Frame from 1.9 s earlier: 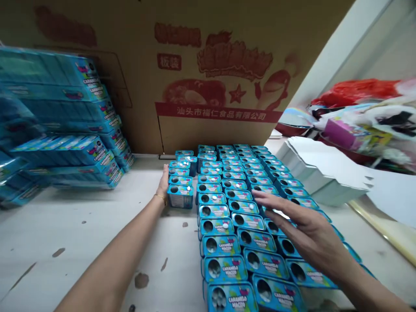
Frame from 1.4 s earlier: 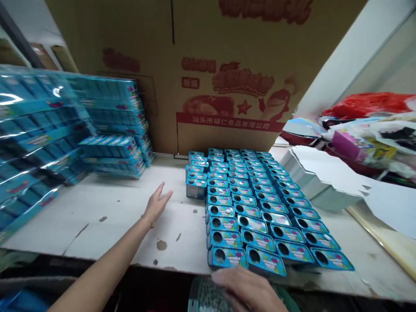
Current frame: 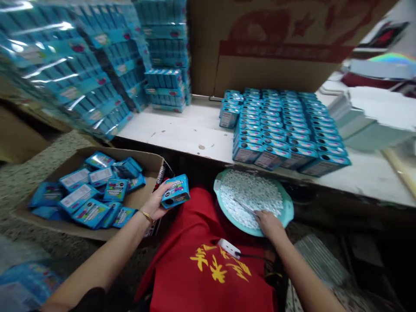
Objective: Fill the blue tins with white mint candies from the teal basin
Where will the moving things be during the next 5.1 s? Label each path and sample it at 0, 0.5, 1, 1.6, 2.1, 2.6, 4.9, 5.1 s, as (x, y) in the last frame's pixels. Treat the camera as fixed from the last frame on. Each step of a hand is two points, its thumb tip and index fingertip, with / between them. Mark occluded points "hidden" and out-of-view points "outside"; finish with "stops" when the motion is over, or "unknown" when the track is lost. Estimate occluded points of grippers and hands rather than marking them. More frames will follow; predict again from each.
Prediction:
blue candy tin: (176, 192) (184, 201) (193, 210) (235, 180) (242, 188) (245, 189) (226, 178) (226, 173)
narrow metal scoop: (247, 209) (260, 202) (253, 202) (265, 188) (262, 189) hidden (255, 205) (254, 192)
right hand: (258, 216)/(255, 213) (272, 210)/(267, 211) (263, 207)/(253, 200) (277, 202)/(269, 192) (276, 196)/(272, 195) unknown

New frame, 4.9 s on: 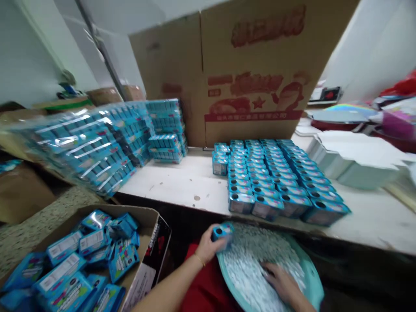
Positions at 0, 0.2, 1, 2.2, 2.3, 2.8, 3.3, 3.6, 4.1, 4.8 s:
blue candy tin: (222, 235) (222, 228) (241, 241) (241, 239) (241, 240) (245, 243) (230, 232) (226, 230) (239, 243) (233, 238)
narrow metal scoop: (266, 270) (258, 251) (263, 245) (261, 247) (261, 247) (268, 250) (260, 259) (261, 253) (258, 249) (277, 268)
left hand: (224, 237)/(221, 226) (226, 237)/(223, 224) (243, 250)/(244, 235) (243, 247)/(243, 233) (244, 250)/(246, 235) (245, 249)/(246, 235) (234, 242)/(230, 228) (231, 241)/(227, 227) (241, 251)/(243, 238) (230, 247)/(232, 232)
right hand: (266, 269)/(256, 263) (276, 267)/(265, 256) (275, 252)/(272, 250) (280, 260)/(273, 254) (279, 258)/(276, 257) (288, 262)/(280, 256) (264, 267)/(259, 258) (275, 271)/(267, 258) (274, 259)/(271, 259) (295, 283)/(286, 274)

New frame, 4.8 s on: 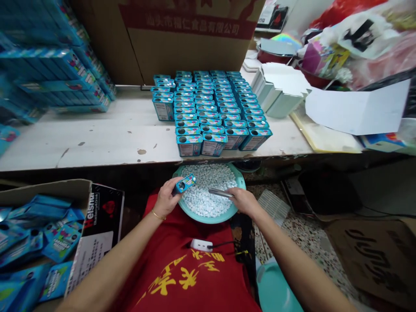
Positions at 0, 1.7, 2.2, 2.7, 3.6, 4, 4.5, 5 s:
blue candy tin: (185, 184) (165, 111) stops
blue candy tin: hidden hidden outside (35, 250) (170, 195) (191, 185) (197, 190) (178, 184)
narrow metal scoop: (220, 192) hidden hidden hidden (210, 189) (208, 180) stops

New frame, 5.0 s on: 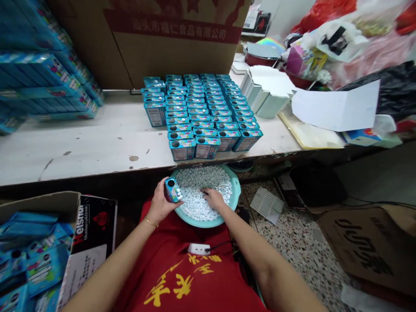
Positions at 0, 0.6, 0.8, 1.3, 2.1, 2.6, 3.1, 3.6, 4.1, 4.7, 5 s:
blue candy tin: (173, 190) (187, 191) (190, 191) (176, 188) (189, 191) (176, 193) (176, 191) (188, 194) (182, 193) (176, 192) (188, 192)
narrow metal scoop: (203, 186) (202, 184) (200, 185) (208, 196) (201, 185) (209, 196) (202, 186) (196, 187) (218, 195) (207, 192) (201, 186)
left hand: (183, 201)/(170, 178) (194, 203)/(185, 178) (196, 204)/(188, 179) (185, 200)/(172, 177) (196, 203)/(186, 179) (185, 202)/(172, 179) (185, 201)/(171, 179) (195, 205)/(185, 182) (192, 204)/(178, 182) (186, 202)/(172, 180) (195, 203)/(183, 179)

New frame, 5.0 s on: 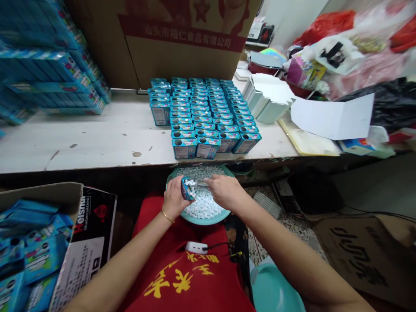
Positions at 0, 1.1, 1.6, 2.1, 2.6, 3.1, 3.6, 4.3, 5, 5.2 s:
blue candy tin: (188, 189) (149, 144) (160, 123) stops
blue candy tin: hidden hidden hidden (50, 261) (87, 265) (143, 251) (180, 189) (187, 185) (173, 182) (185, 184)
narrow metal scoop: (201, 183) (215, 176) (208, 194) (217, 202) (212, 201) (204, 193) (206, 181) (211, 182) (204, 184) (203, 182)
left hand: (194, 199)/(184, 176) (164, 149)/(140, 134) (133, 138)/(109, 127) (59, 262)/(46, 241) (79, 269)/(95, 233) (152, 261)/(155, 224) (181, 197)/(180, 183) (185, 192)/(185, 180) (175, 189)/(173, 178) (185, 189)/(184, 178)
right hand: (211, 188)/(207, 184) (227, 191)/(221, 178) (219, 203)/(214, 193) (224, 208)/(222, 205) (221, 208)/(218, 202) (208, 197)/(205, 191) (216, 189)/(211, 184) (224, 187)/(219, 184) (214, 191)/(210, 185) (215, 188)/(208, 182)

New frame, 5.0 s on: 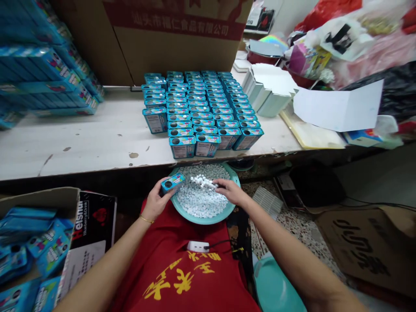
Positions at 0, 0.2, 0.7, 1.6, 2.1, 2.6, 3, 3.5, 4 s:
blue candy tin: (172, 183) (185, 184) (185, 187) (184, 186) (183, 186) (170, 185) (179, 184) (185, 189) (173, 187)
narrow metal scoop: (205, 183) (203, 182) (207, 183) (199, 184) (206, 182) (205, 192) (202, 183) (199, 186) hidden
left hand: (175, 190)/(172, 179) (185, 190)/(184, 178) (185, 193)/(185, 181) (184, 192)/(184, 180) (183, 193)/(183, 180) (171, 191)/(167, 180) (179, 191)/(178, 179) (184, 194)/(185, 182) (172, 194)/(171, 182)
right hand: (215, 190)/(210, 184) (216, 188)/(209, 181) (219, 187)/(215, 184) (213, 189)/(205, 185) (219, 186)/(215, 183) (204, 195)/(201, 189) (214, 190)/(208, 184) (209, 188)/(208, 187) unknown

